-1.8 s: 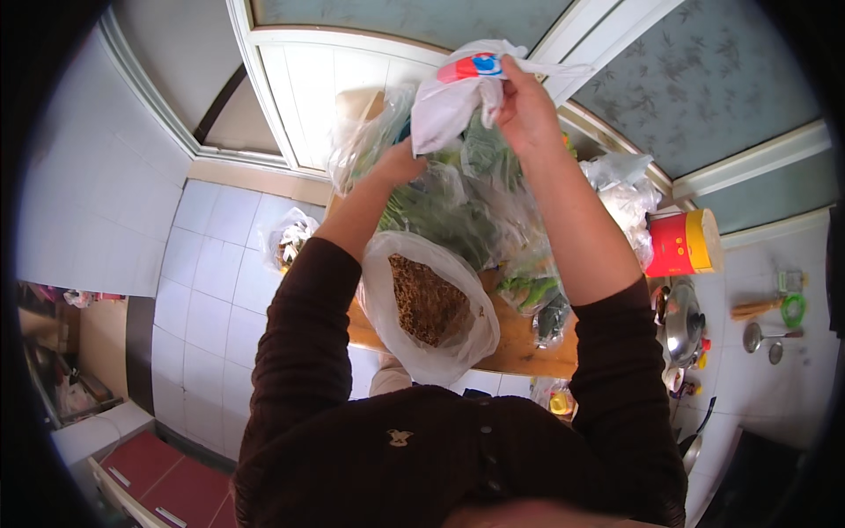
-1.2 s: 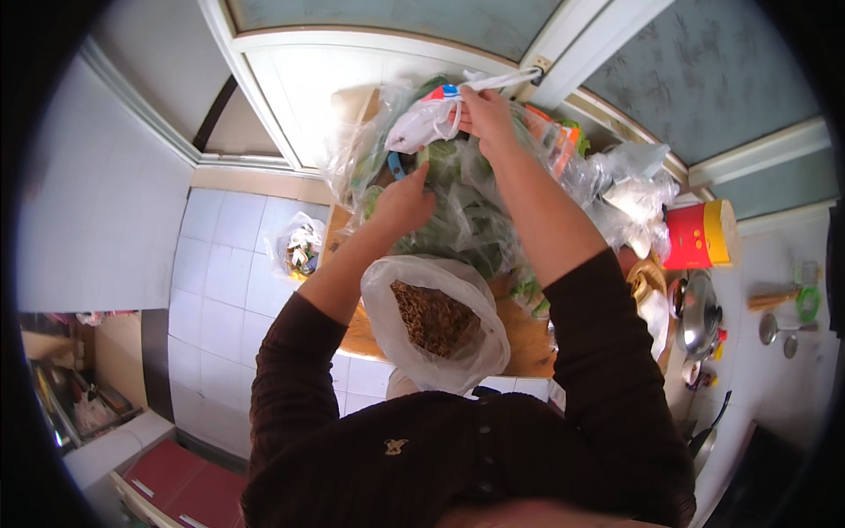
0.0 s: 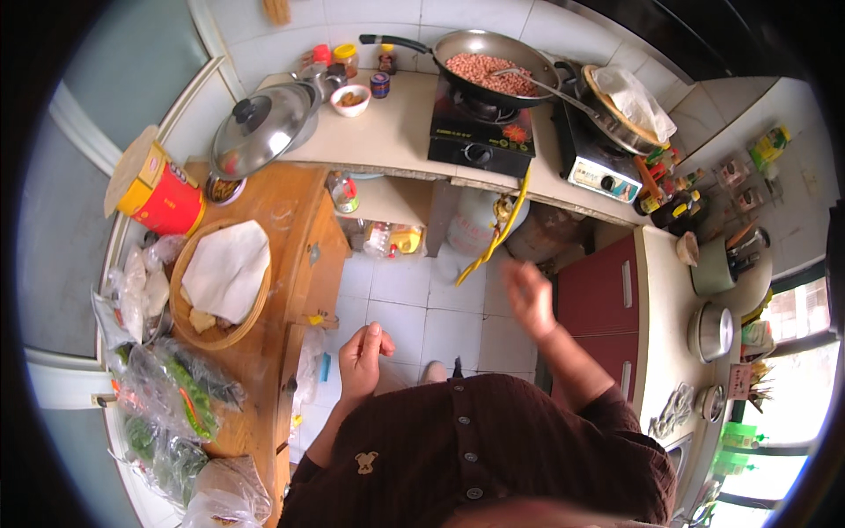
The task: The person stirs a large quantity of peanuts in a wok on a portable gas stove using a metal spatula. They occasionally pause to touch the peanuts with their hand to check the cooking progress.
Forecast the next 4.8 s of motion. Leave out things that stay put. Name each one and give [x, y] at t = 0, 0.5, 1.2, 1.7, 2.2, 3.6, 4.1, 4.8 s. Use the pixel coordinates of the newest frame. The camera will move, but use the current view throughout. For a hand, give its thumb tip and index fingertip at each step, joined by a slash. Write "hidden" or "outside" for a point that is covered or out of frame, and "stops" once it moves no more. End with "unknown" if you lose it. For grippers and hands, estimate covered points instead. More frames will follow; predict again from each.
metal spatula: [541, 86] [531, 77] [539, 61] [518, 51] [529, 66] [508, 50] [541, 66] [545, 48]
left hand: [372, 325]/[385, 347] [412, 187]/[418, 204] [419, 133]/[423, 151] [424, 136]/[429, 153] [431, 139]/[436, 156] [434, 145]/[438, 162] [443, 145]/[446, 163] [443, 147]/[446, 164]
right hand: [509, 280]/[507, 271] [575, 113]/[568, 101] [589, 93]/[584, 92] [553, 82]/[550, 92] [567, 97]/[567, 99] [543, 83]/[538, 90] [586, 95]/[585, 96] [593, 85]/[586, 75]

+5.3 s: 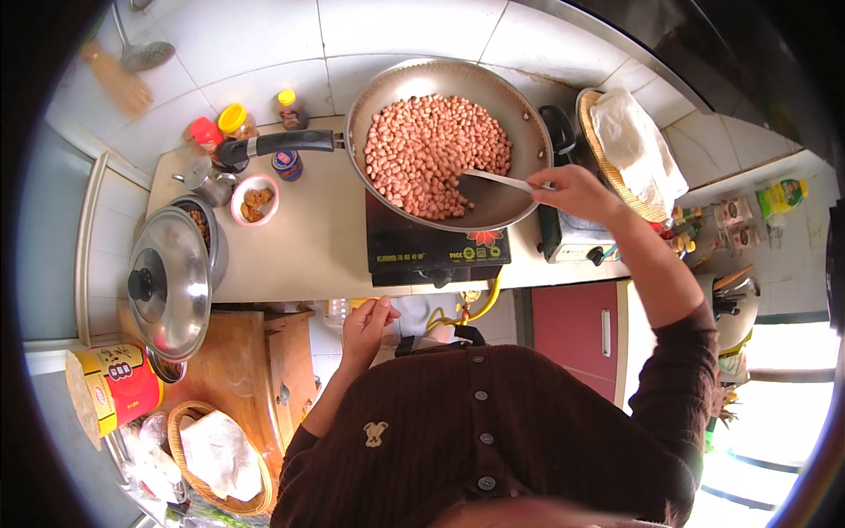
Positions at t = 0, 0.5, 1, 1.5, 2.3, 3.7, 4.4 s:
metal spatula: [496, 178] [514, 162] [493, 139] [497, 191] [554, 187] [460, 144] [504, 200]
pile of peanuts: [433, 153] [441, 146] [444, 147] [445, 148] [452, 154] [435, 152] [440, 150]
left hand: [385, 299]/[394, 313] [387, 297]/[397, 311] [397, 293]/[405, 308] [406, 299]/[413, 315] [441, 352]/[447, 356] [391, 325]/[392, 332] [399, 323]/[401, 328]
right hand: [535, 192]/[528, 182] [569, 198]/[562, 200] [564, 173]/[537, 155] [575, 219]/[553, 202] [635, 231]/[616, 206] [520, 190]/[505, 167] [577, 255]/[561, 228]

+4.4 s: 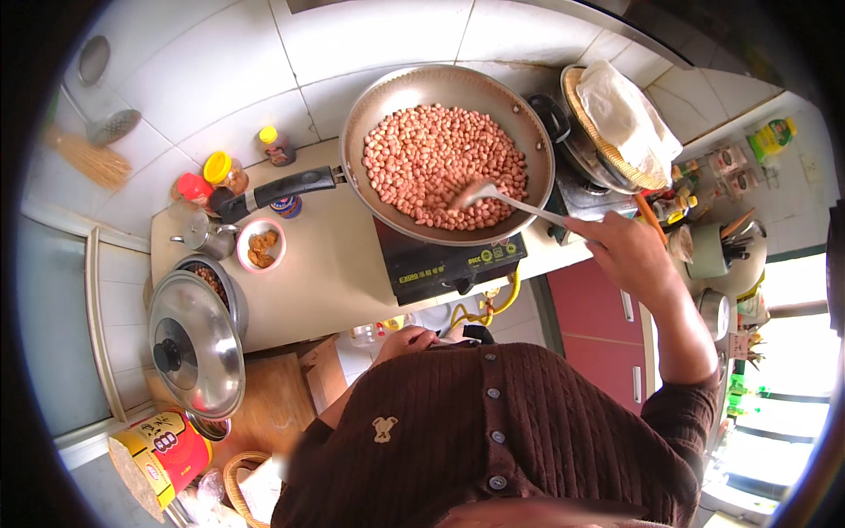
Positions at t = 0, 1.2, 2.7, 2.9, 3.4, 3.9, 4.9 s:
metal spatula: [515, 203] [484, 176] [505, 142] [508, 181] [516, 195] [480, 165] [456, 151]
right hand: [594, 245]/[575, 221] [557, 216]/[539, 194] [555, 193]/[548, 170] [570, 234]/[559, 210] [586, 248]/[571, 226] [540, 222]/[529, 197] [520, 201]/[502, 180]

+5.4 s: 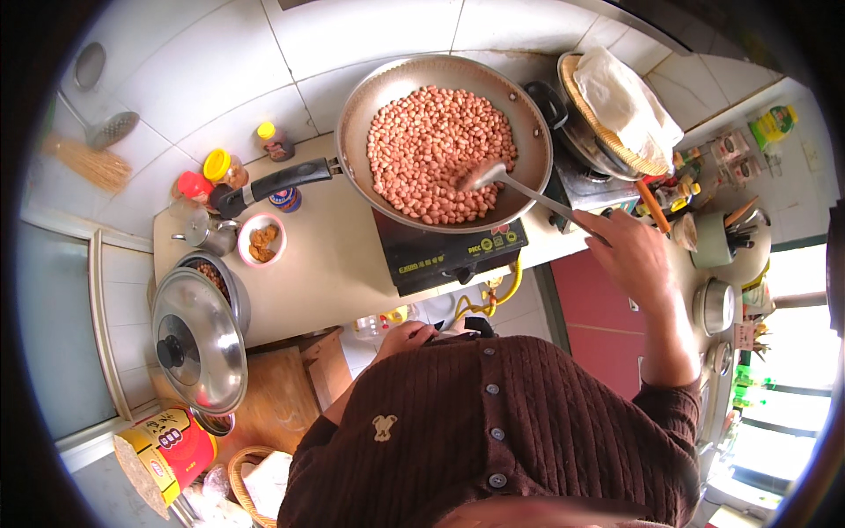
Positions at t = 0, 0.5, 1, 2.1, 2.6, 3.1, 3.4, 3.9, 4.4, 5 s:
metal spatula: [526, 190] [494, 128] [507, 205] [484, 205] [479, 137] [482, 198] [530, 163] [564, 163] [580, 174] [582, 175]
pile of peanuts: [440, 154] [438, 153] [444, 158] [449, 152] [441, 152] [449, 154] [451, 153] [446, 149] [423, 150] [436, 156]
left hand: [430, 328]/[432, 334] [426, 330]/[429, 336] [433, 328]/[435, 332] [431, 326]/[434, 328] [428, 326]/[431, 328] [430, 324]/[432, 328] [413, 304]/[423, 304] [460, 188]/[475, 158] [413, 155]/[408, 123] [458, 133]/[445, 101]
right hand: [595, 242]/[584, 214] [541, 171]/[532, 150] [576, 252]/[561, 223] [558, 263]/[544, 237] [528, 192]/[520, 170] [551, 254]/[536, 226] [578, 236]/[571, 208] [588, 265]/[582, 239] [600, 275]/[596, 250] [604, 276]/[600, 251]

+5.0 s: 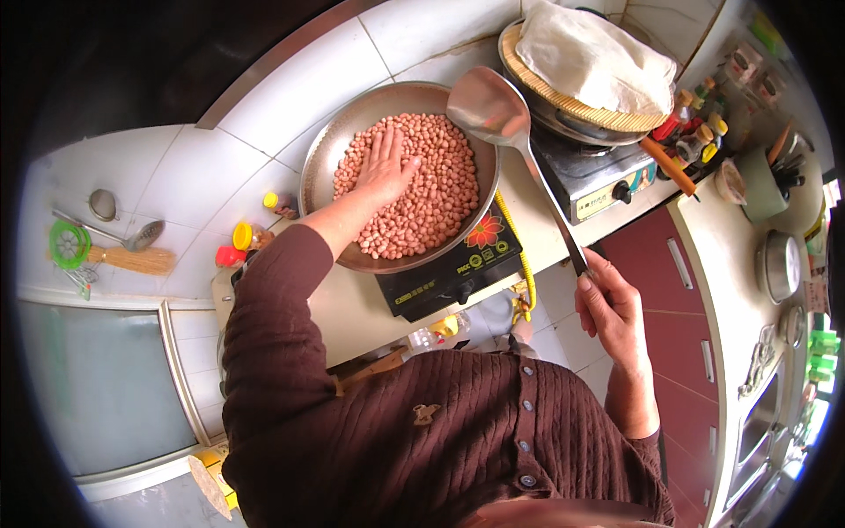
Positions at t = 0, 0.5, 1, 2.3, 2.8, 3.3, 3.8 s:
metal spatula: [532, 166] [540, 164] [543, 172] [564, 172] stops
left hand: [421, 156]/[403, 128] [453, 212]/[455, 182] [399, 166]/[394, 138] [396, 182]/[377, 154] [447, 162]/[442, 130] [434, 213]/[428, 175] [398, 172]/[388, 141]
right hand: [584, 280]/[580, 249] [589, 283]/[585, 250] [590, 287]/[586, 255] [605, 289]/[603, 258] [604, 285]/[602, 254] stops

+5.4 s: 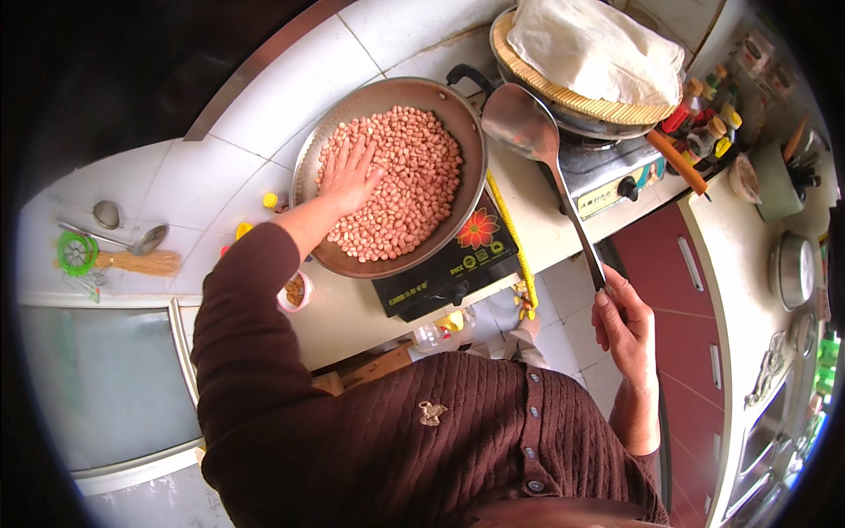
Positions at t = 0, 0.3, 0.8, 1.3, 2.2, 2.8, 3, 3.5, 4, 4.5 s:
left hand: [382, 170]/[371, 141] [428, 210]/[419, 170] [390, 169]/[377, 141] [430, 160]/[425, 128] [407, 151]/[396, 122] [438, 158]/[434, 124] [397, 166]/[388, 136] [437, 164]/[432, 130] [417, 206]/[407, 170] [382, 169]/[374, 142]

